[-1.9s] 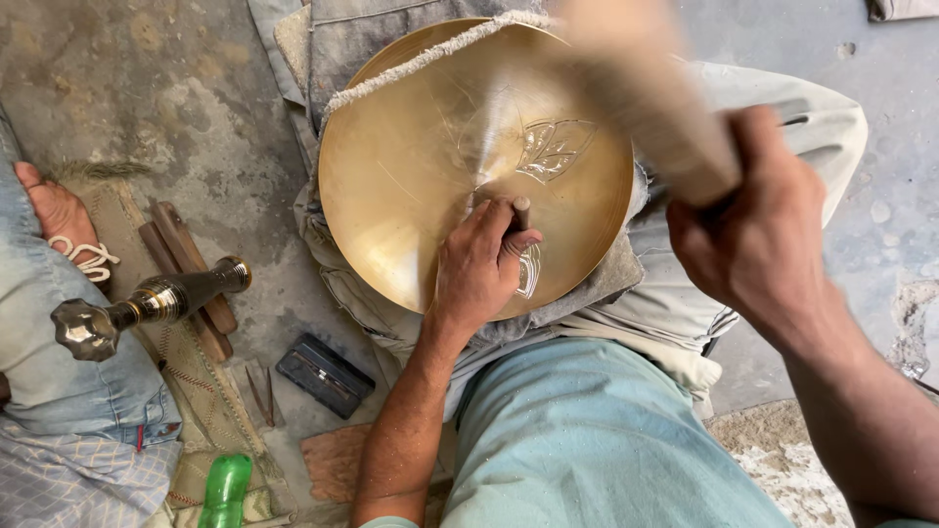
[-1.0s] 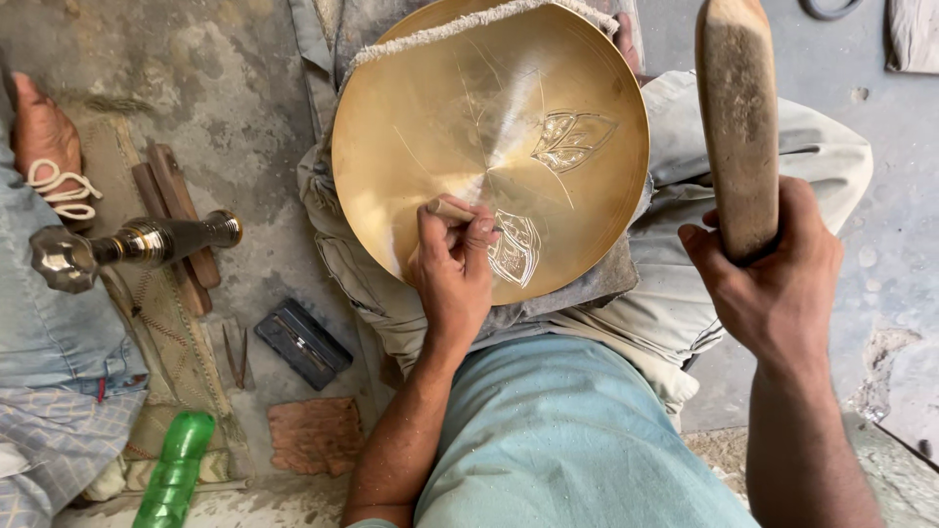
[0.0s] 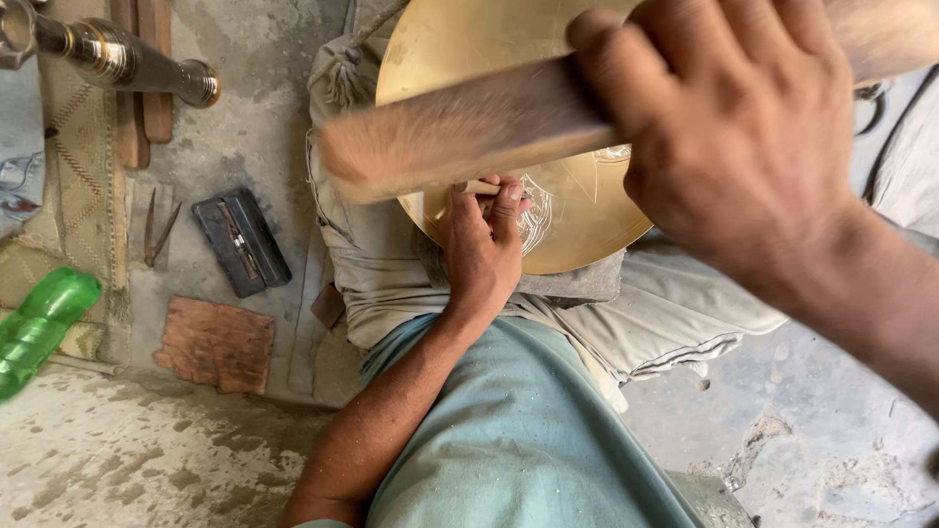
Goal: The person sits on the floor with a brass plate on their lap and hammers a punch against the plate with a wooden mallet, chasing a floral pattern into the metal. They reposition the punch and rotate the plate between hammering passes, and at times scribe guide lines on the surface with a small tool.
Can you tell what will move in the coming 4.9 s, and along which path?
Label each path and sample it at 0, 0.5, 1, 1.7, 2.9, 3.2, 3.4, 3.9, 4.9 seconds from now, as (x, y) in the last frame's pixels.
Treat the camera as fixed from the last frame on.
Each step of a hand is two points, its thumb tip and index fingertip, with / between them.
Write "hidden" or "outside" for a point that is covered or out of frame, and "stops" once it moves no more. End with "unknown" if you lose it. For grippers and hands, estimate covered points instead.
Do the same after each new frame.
wooden mallet stick: (616, 97) (556, 120) (573, 128) (568, 128) (597, 122) (592, 117) (567, 115) (563, 111) (713, 169)
small metal punch: (496, 189) hidden hidden hidden hidden hidden hidden hidden (442, 157)
left hand: (516, 186)/(503, 183) (524, 199)/(517, 215) (518, 202)/(516, 212) (522, 198)/(523, 201) (523, 197)/(514, 205) (522, 194)/(519, 195) (526, 193)/(519, 193) (521, 201)/(520, 196) (466, 162)/(444, 148)
right hand: (655, 107)/(651, 73) (609, 127)/(647, 100) (615, 126)/(637, 93) (619, 130)/(616, 90) (630, 118)/(622, 80) (634, 113)/(621, 75) (642, 106)/(623, 68) (667, 103)/(641, 62) (710, 209)/(751, 180)

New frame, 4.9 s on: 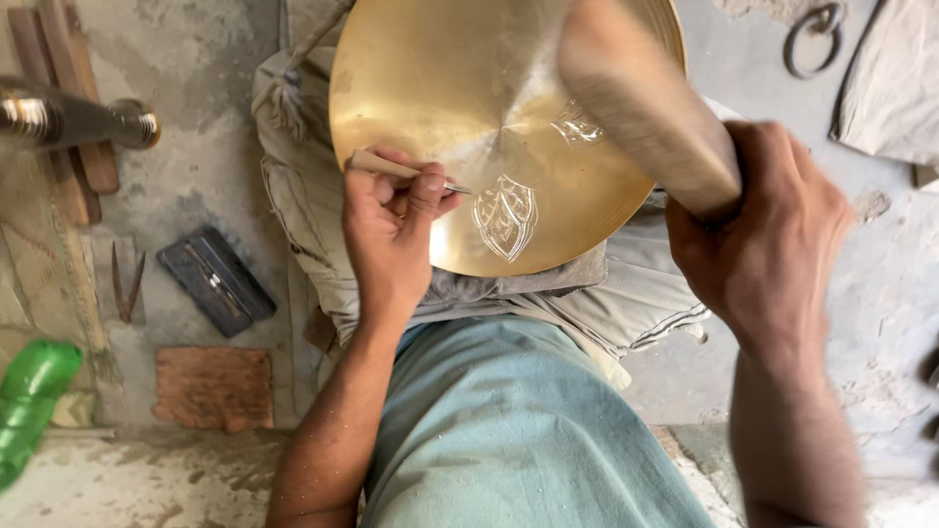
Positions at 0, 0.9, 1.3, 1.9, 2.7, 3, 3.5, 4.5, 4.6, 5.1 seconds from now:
wooden mallet stick: (682, 147) (719, 266) (725, 234) (645, 176) (713, 199) (650, 268) (629, 297) (631, 78) (588, 83) (515, 156)
small metal punch: (408, 173) (574, 178) (569, 179) (561, 172) (550, 162) (569, 190) (578, 213) (459, 166) (463, 169) hidden
left hand: (433, 175)/(408, 162) (556, 182)/(597, 165) (549, 181)/(592, 169) (501, 183)/(491, 175) (537, 177)/(559, 153) (548, 181)/(595, 181) (567, 189)/(590, 199) (484, 161)/(471, 160) (487, 163)/(472, 158) (487, 186)/(475, 224)
right hand: (685, 187)/(721, 154) (666, 283)/(705, 291) (669, 242)/(717, 221) (693, 199)/(700, 132) (705, 246)/(747, 201) (655, 298)/(700, 275) (613, 322)/(651, 304) (778, 93)/(715, 17) (743, 82)/(658, 18) (637, 109)/(549, 80)

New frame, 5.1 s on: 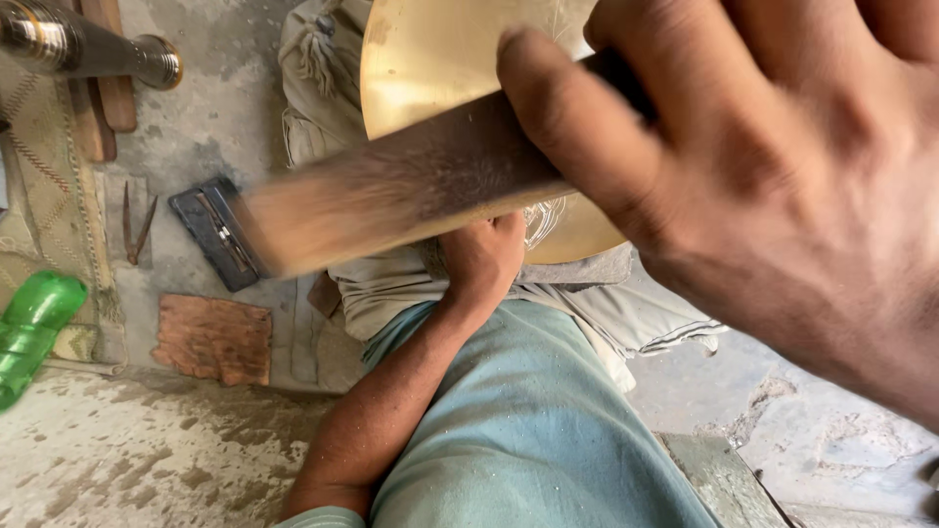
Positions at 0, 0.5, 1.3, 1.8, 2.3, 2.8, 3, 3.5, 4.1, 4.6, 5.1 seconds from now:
wooden mallet stick: (558, 139) (555, 103) (603, 124) (626, 125) (703, 110) (705, 112) (749, 148) (875, 199) (844, 160) (683, 135) (560, 195)
small metal punch: hidden hidden hidden hidden (429, 132) (475, 144) (510, 141) (576, 148) (579, 150) hidden hidden
left hand: (515, 171)/(498, 209) (519, 169)/(510, 162) (518, 180)/(503, 219) (516, 180)/(500, 190) (464, 128)/(437, 117) (499, 155)/(475, 131) (530, 159)/(508, 120) (571, 176)/(595, 130) (566, 166)/(593, 136) (533, 172)/(506, 168) (510, 209)/(497, 201)
right hand: (701, 100)/(609, 56) (694, 123)/(617, 86) (672, 130)/(620, 94) (664, 126)/(626, 88) (705, 157)/(755, 105) (678, 151)/(741, 126) (687, 181)/(769, 134) (769, 232)/(853, 168) (789, 215)/(790, 161) (737, 177)/(716, 97) (671, 163)/(639, 95)

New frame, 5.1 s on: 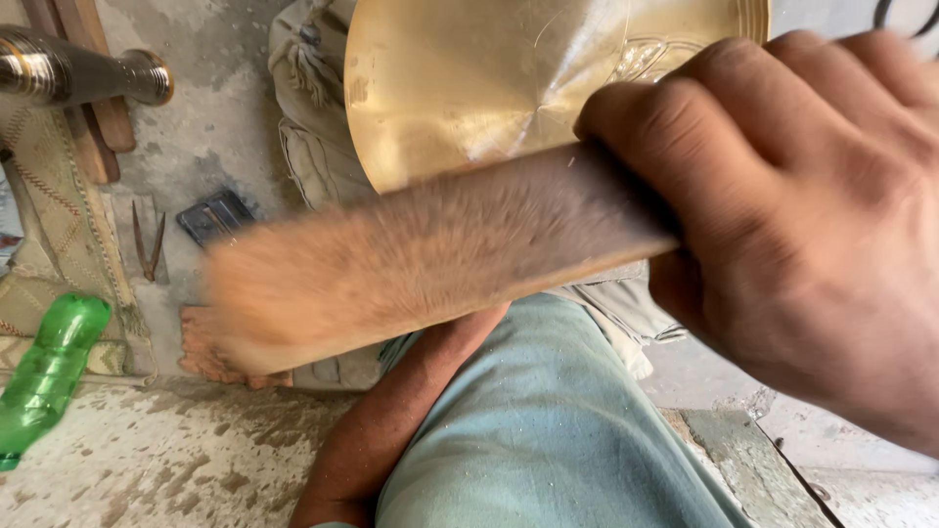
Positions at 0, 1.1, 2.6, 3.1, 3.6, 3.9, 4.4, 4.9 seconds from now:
wooden mallet stick: (572, 217) (782, 170) (704, 63) (653, 129) (646, 107) (647, 110) (631, 86) (735, 103)
small metal punch: hidden (525, 143) (506, 174) hidden hidden hidden (505, 176) (480, 158)
left hand: (519, 214)/(505, 207) (559, 163)/(538, 134) (533, 178)/(506, 164) (525, 182)/(504, 157) (532, 180)/(506, 164) (533, 177)/(505, 169) (530, 183)/(506, 192) (520, 169)/(488, 148)
right hand: (691, 176)/(653, 110) (840, 208)/(842, 164) (756, 147)/(716, 71) (752, 146)/(685, 73) (740, 129)/(686, 74) (742, 130)/(688, 85) (694, 125)/(654, 61) (807, 125)/(794, 75)

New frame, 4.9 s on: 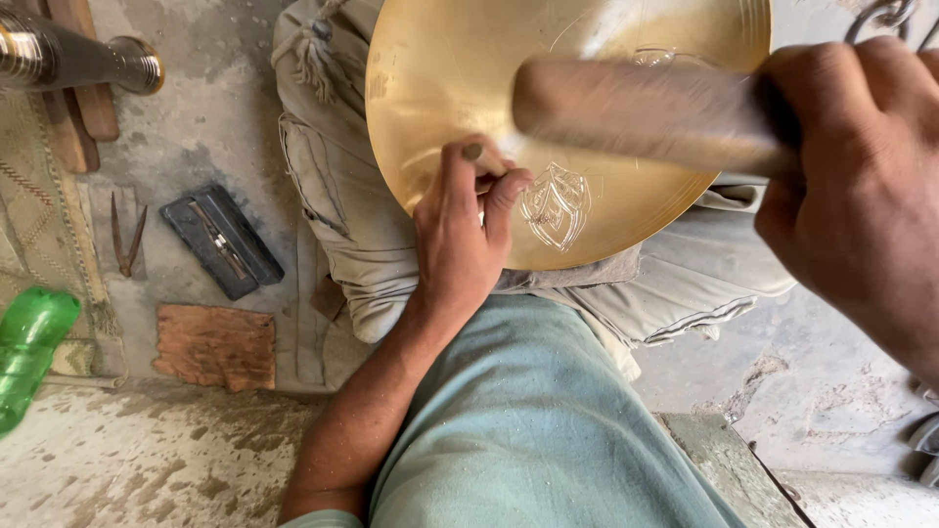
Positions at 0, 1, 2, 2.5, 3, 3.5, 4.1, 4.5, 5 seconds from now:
wooden mallet stick: (734, 123) (716, 98) (699, 155) (766, 245) (805, 281) (738, 265) (700, 291) (730, 287) (751, 291)
small metal punch: (490, 163) (519, 178) (579, 197) (607, 206) (544, 126) (612, 183) (620, 205) (617, 205) (616, 192)
left hand: (529, 175)/(498, 154) (546, 186)/(523, 176) (547, 200)/(519, 196) (579, 198)/(620, 189) (569, 151)/(553, 130) (602, 206)/(635, 167) (597, 210)/(626, 195) stops
right hand: (797, 146)/(789, 100) (776, 127)/(757, 44) (756, 149)/(742, 100) (771, 261)/(796, 237) (718, 305)/(754, 303) (704, 303)/(761, 264) (693, 323)/(737, 272) (701, 300)/(750, 273) (713, 298)/(781, 270)

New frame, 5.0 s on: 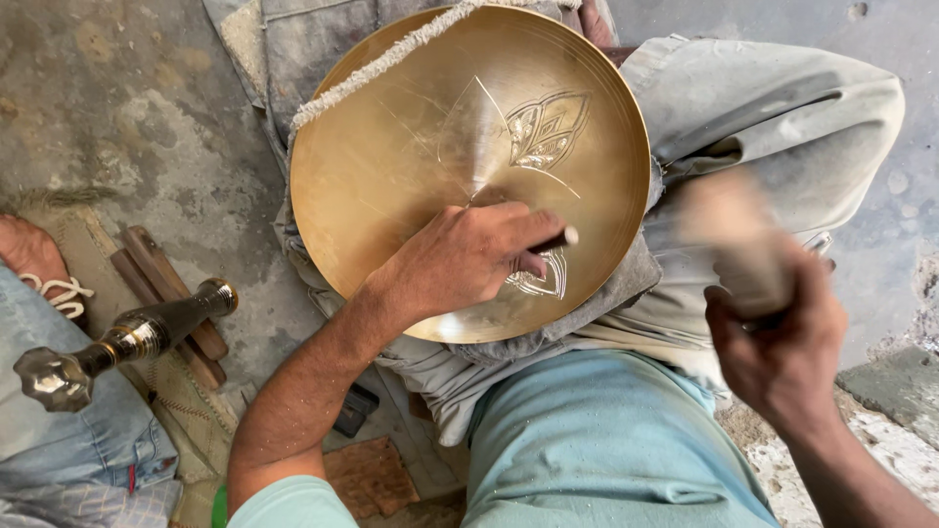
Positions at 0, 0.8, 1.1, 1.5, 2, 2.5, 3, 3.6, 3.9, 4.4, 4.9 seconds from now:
wooden mallet stick: (748, 264) (800, 194) (763, 181) (726, 222) (728, 228) (771, 263) (745, 217) (634, 188) (565, 200) (470, 242) (644, 199)
small metal punch: (550, 242) (533, 212) (529, 217) (529, 226) (540, 226) (560, 247) (498, 229) (498, 244) hidden hidden hidden
left hand: (543, 268)/(564, 238) (545, 239)/(535, 203) (539, 238)/(529, 211) (546, 245)/(530, 218) (543, 246)/(551, 208) (531, 247)/(571, 235) (521, 256)/(502, 213) (511, 246)/(500, 220) (477, 255)/(459, 249) (475, 270)/(463, 276) (503, 252)/(474, 228)
right hand: (714, 286)/(765, 230) (742, 248)/(792, 173) (745, 231)/(741, 150) (745, 241)/(709, 167) (734, 264)/(755, 203) (694, 298)/(750, 259) (714, 258)/(750, 201) (692, 194)/(644, 146) (634, 194)/(534, 151) (581, 226)/(454, 186) (710, 209)/(655, 155)

